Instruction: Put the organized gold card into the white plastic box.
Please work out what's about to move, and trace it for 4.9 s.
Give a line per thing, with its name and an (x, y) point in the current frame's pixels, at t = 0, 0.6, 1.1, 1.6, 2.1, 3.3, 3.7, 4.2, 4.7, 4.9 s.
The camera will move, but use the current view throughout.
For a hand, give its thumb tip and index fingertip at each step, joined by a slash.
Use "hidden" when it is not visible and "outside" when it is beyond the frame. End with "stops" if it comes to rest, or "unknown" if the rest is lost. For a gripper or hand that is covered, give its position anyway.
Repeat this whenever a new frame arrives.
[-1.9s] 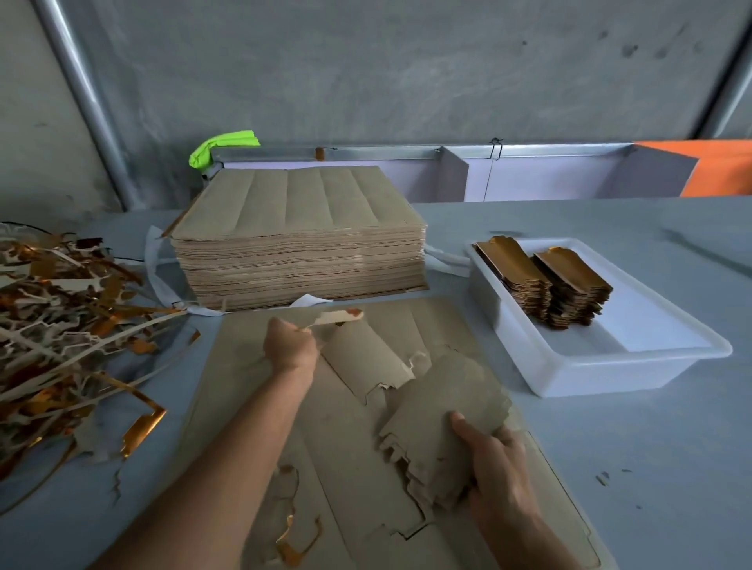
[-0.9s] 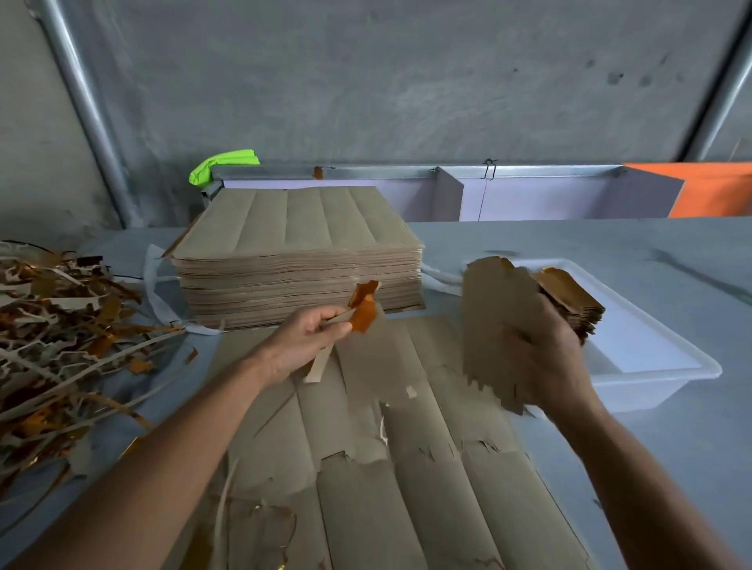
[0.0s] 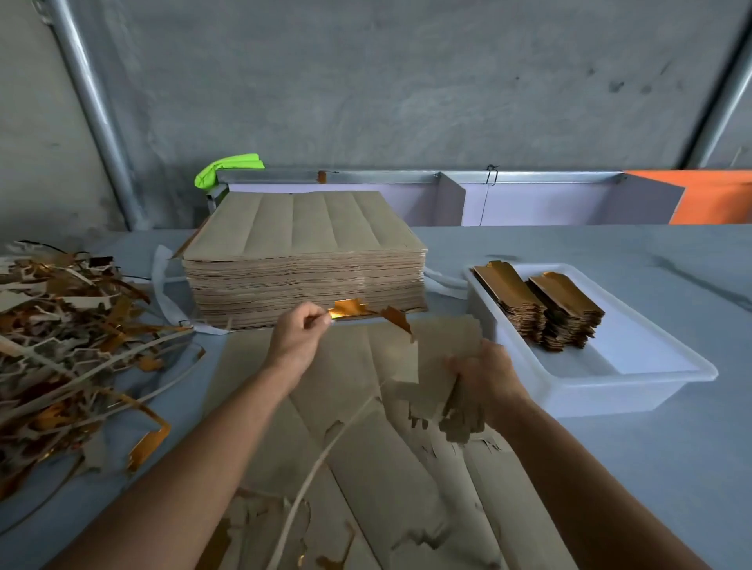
bunch of die-cut gold cards: (449, 374) (462, 332) (472, 368) (359, 460) (358, 473) (356, 474) (369, 454) (412, 352) (378, 370) (393, 371)
die-cut gold cardboard sheet with waste trim: (353, 423) (364, 450) (326, 456) (274, 476) (260, 479) (237, 475) (264, 432) (338, 420) (343, 431) (330, 440)
left hand: (327, 317)/(329, 320) (440, 403)/(418, 373) (359, 401)/(328, 383) (316, 392)/(324, 398) (262, 339)/(264, 353) (234, 393)/(217, 389) (260, 316)/(259, 319) (346, 295)/(354, 287) (359, 300)/(353, 294) (353, 332)/(331, 341)
right hand: (450, 360)/(448, 354) (466, 321)/(477, 317) (480, 352)/(488, 345) (369, 437)/(368, 433) (363, 447)/(363, 442) (363, 447)/(365, 441) (379, 432)/(376, 428) (407, 339)/(391, 335) (367, 349)/(365, 360) (387, 344)/(389, 359)

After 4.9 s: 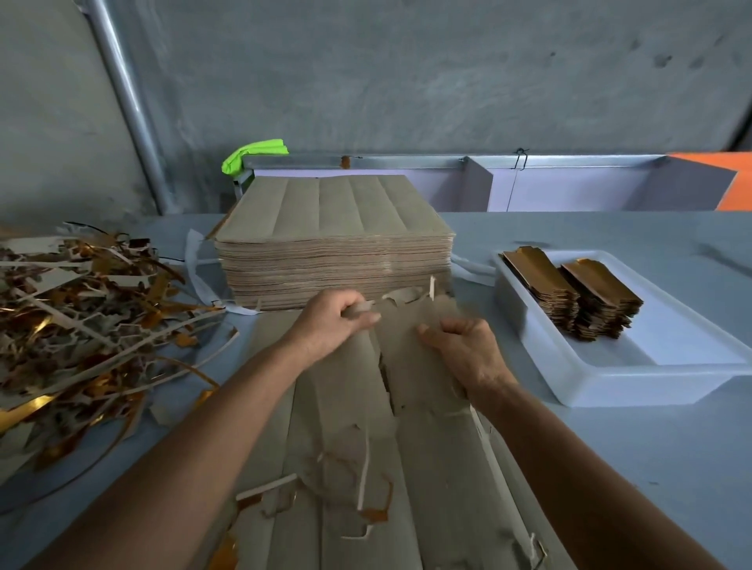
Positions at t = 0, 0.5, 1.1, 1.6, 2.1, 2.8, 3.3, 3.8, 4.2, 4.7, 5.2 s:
bunch of die-cut gold cards: (421, 353) (502, 337) (476, 336) (500, 360) (474, 352) (495, 346) (464, 366) (509, 371) (451, 442) (439, 448) (441, 421)
die-cut gold cardboard sheet with waste trim: (358, 417) (377, 410) (391, 436) (372, 414) (382, 438) (378, 438) (380, 447) (364, 442) (368, 451) (368, 446) (362, 450)
left hand: (381, 314)/(360, 321) (333, 306)/(319, 315) (457, 349)/(430, 308) (297, 301)/(296, 307) (457, 432)/(423, 354) (414, 377)/(413, 351) (436, 376)/(438, 381) (342, 336)/(346, 336) (360, 378)/(376, 387) (402, 396)/(411, 409) (414, 452)/(415, 388)
right hand: (416, 326)/(417, 342) (516, 315)/(517, 325) (465, 321)/(457, 346) (506, 345)/(501, 355) (487, 334)/(479, 338) (503, 341)/(527, 307) (474, 353)/(480, 337) (540, 357)/(549, 297) (433, 399)/(422, 407) (394, 399)/(431, 435) (441, 405)/(449, 407)

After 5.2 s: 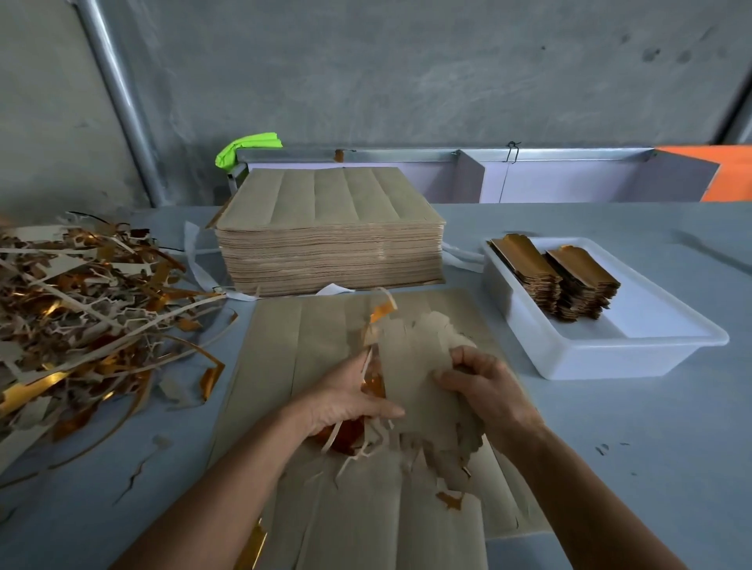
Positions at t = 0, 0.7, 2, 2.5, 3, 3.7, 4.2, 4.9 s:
bunch of die-cut gold cards: (430, 388) (451, 331) (423, 416) (442, 378) (449, 340) (505, 330) (483, 350) (403, 406)
die-cut gold cardboard sheet with waste trim: (358, 417) (374, 413) (365, 393) (338, 369) (341, 372) (312, 380) (322, 393) (297, 379)
left hand: (406, 417)/(407, 361) (468, 412)/(439, 390) (367, 333)/(369, 343) (309, 314)/(322, 324) (411, 393)/(403, 324) (364, 375)/(368, 365) (314, 304)/(319, 316) (346, 413)/(328, 414)
right hand: (431, 375)/(437, 375) (459, 323)/(474, 336) (390, 357)/(387, 383) (453, 356)/(457, 365) (465, 319)/(454, 326) (515, 320)/(520, 320) (492, 335)/(544, 283) (405, 383)/(404, 350)

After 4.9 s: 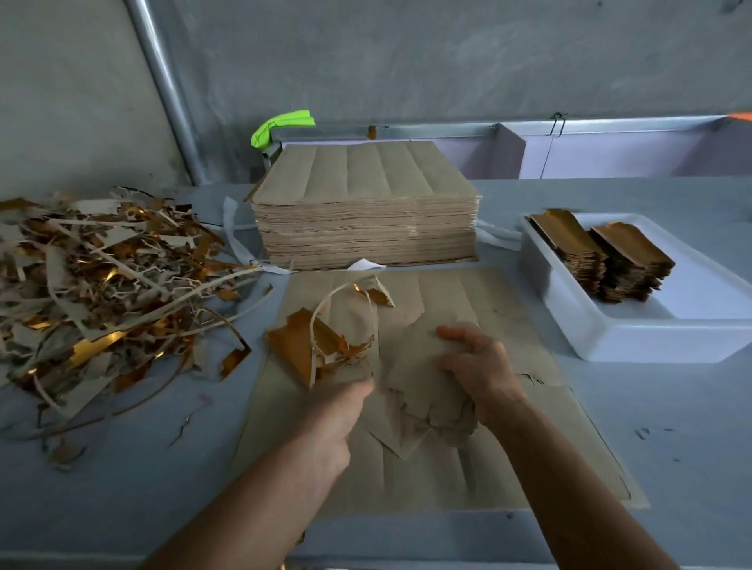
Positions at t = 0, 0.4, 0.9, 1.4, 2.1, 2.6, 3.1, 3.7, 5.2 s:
bunch of die-cut gold cards: (432, 378) (428, 398) (462, 366) (443, 401) (516, 338) (473, 327) (501, 336) (461, 332) (436, 382)
die-cut gold cardboard sheet with waste trim: (329, 347) (337, 338) (366, 340) (347, 345) (332, 327) (346, 343) (342, 340) (336, 329) (326, 300)
left hand: (375, 380)/(358, 382) (367, 371)/(365, 369) (362, 330)/(368, 318) (366, 326)/(366, 337) (359, 331)/(360, 348) (425, 389)/(428, 393) (377, 403)/(380, 414) (423, 388)/(410, 333) (289, 291)/(282, 287)
right hand: (435, 356)/(435, 323) (424, 381)/(432, 353) (424, 310)/(423, 323) (394, 369)/(399, 373) (543, 303)/(545, 311) (497, 296)/(490, 294) (520, 317)/(532, 296) (477, 308)/(486, 287) (445, 354)/(424, 317)

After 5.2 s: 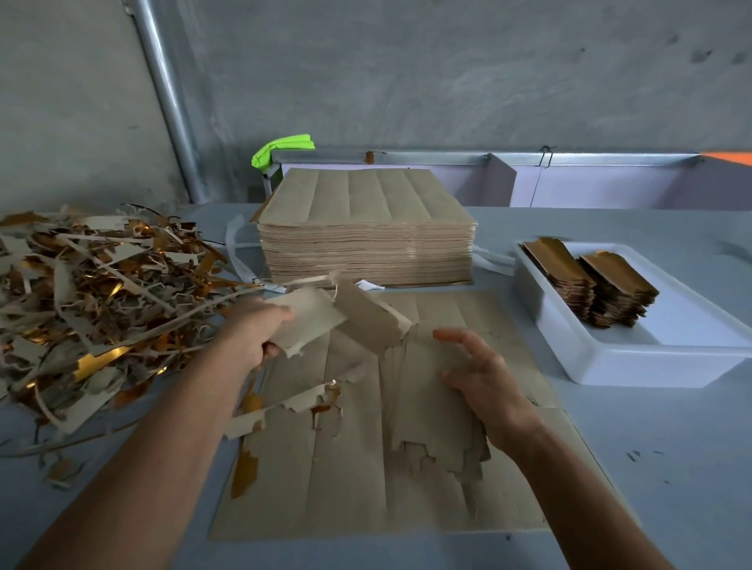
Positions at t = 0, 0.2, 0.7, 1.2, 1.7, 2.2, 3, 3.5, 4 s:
bunch of die-cut gold cards: (437, 402) (443, 408) (465, 412) (460, 427) (460, 409) (511, 379) (486, 378) (544, 336) (481, 331)
die-cut gold cardboard sheet with waste trim: (329, 320) (336, 312) (345, 334) (358, 342) (345, 319) (340, 332) (338, 301) (262, 291) (368, 321)
jagged cardboard offcut strip: (294, 402) (319, 391) (261, 425) (337, 427) stops
left hand: (294, 310)/(287, 306) (314, 319)/(312, 321) (363, 374)/(373, 369) (393, 356)/(382, 382) (321, 350)/(323, 345) (320, 336)/(316, 338) (310, 328)/(317, 324) (187, 309)/(194, 307) (436, 382)/(429, 348)
right hand: (445, 375)/(426, 339) (437, 373)/(419, 371) (465, 374)/(451, 372) (420, 384)/(424, 400) (469, 371)/(471, 382) (539, 356)/(552, 330) (476, 346)/(472, 352) (554, 323)/(554, 324) (494, 317)/(485, 313)

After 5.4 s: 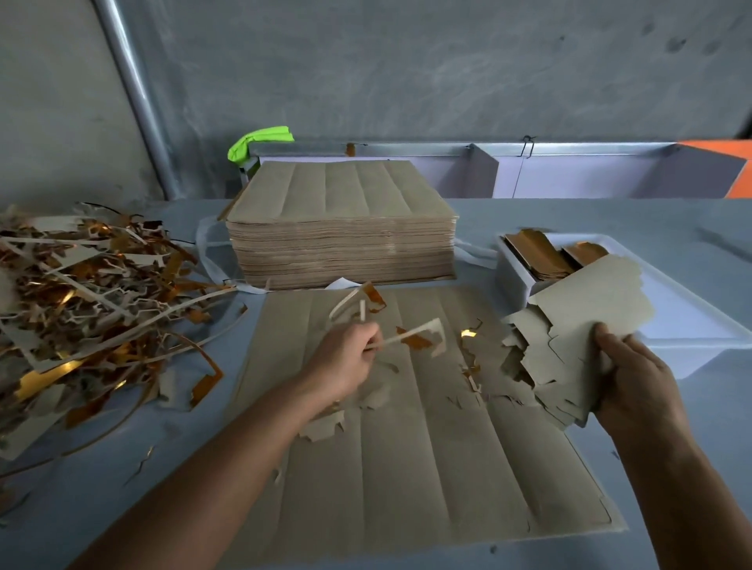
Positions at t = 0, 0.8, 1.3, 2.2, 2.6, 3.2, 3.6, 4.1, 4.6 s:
bunch of die-cut gold cards: (572, 338) (543, 329) (487, 363) (481, 378) (454, 366) (470, 359) (453, 360) (405, 365) (394, 353)
die-cut gold cardboard sheet with waste trim: (382, 329) (400, 295) (333, 346) (142, 281) hidden hidden hidden hidden hidden
jagged cardboard offcut strip: (335, 417) (335, 417) (335, 417) (335, 417) (277, 423) (137, 337) hidden hidden hidden
left hand: (367, 349)/(377, 349) (416, 302)/(423, 300) (343, 384)/(337, 373) (135, 293)/(116, 228) (295, 422)/(283, 387) (133, 375)/(114, 359) (167, 412)/(143, 399) (282, 363)/(262, 327) (216, 342)/(208, 332)
right hand: (593, 328)/(591, 331) (560, 320)/(549, 315) (499, 352)/(490, 348) (492, 367)/(483, 364) (468, 355)/(464, 363) (482, 349)/(473, 346) (465, 349)/(458, 349) (416, 351)/(408, 348) (398, 349)/(425, 290)

